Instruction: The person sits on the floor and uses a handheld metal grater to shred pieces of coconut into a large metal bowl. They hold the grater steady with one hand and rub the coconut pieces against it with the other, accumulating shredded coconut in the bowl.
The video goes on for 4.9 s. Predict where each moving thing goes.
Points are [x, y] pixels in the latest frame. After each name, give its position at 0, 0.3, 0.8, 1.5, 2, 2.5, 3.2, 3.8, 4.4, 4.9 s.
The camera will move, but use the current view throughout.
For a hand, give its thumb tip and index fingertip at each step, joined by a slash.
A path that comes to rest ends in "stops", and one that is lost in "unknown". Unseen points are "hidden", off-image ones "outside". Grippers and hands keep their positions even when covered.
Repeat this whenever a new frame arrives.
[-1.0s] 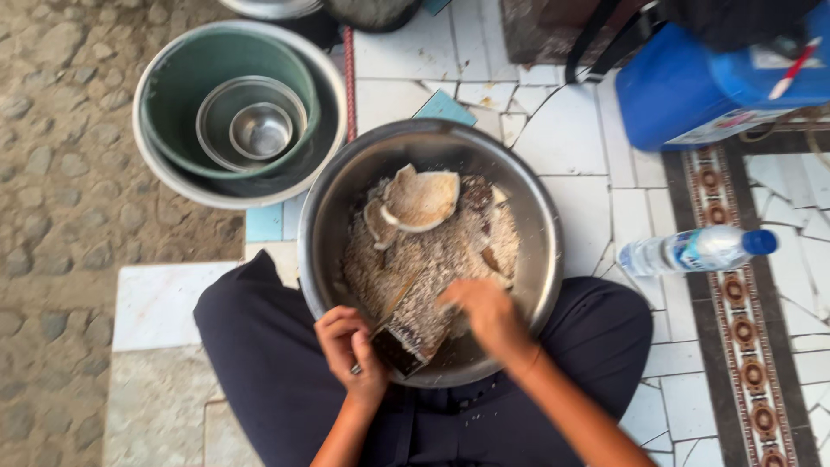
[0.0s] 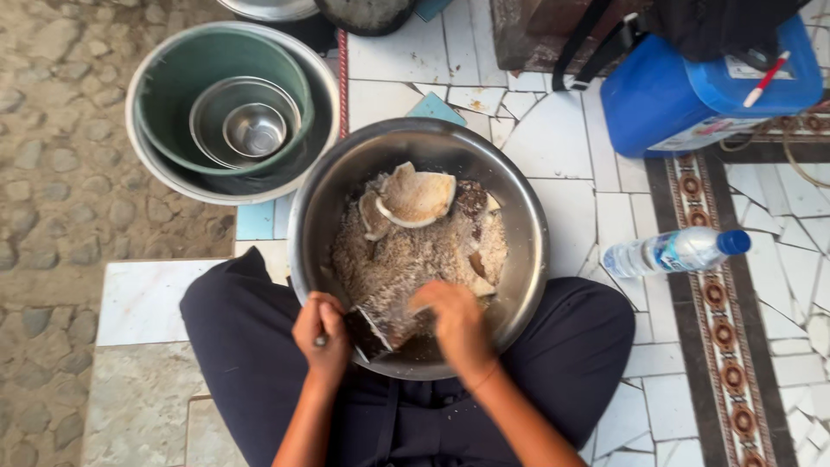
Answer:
small coconut piece: [425, 306] [392, 337] [422, 315] [406, 333] [426, 296] [423, 310] [427, 285] [394, 319] [417, 295] [396, 319]
right hand: [442, 297]/[422, 290] [427, 326]/[405, 322] [437, 304]/[414, 306] [440, 320]/[412, 318] [444, 293]/[425, 289] [437, 304]/[416, 307] [437, 281]/[416, 285] [424, 307]/[400, 305] [432, 289]/[409, 295] [422, 298]/[397, 309]

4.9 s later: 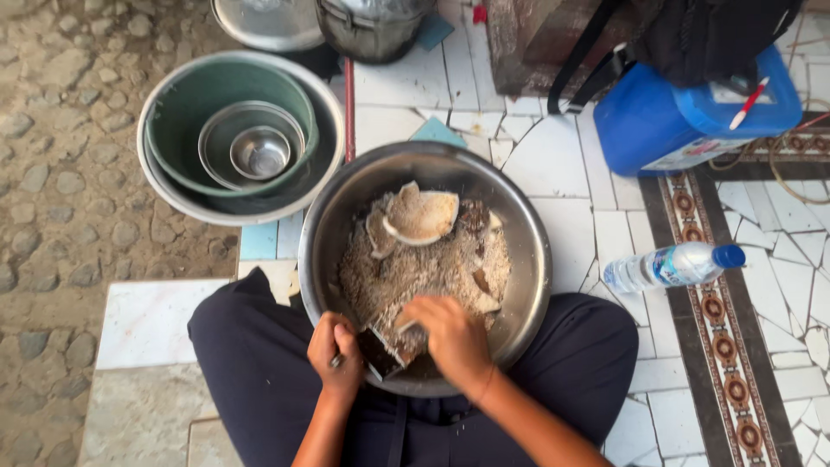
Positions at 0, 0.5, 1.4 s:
small coconut piece: [406, 322] [426, 286] [411, 297]
right hand: [432, 301]/[407, 312] [441, 278]/[416, 287] [425, 287]/[406, 289]

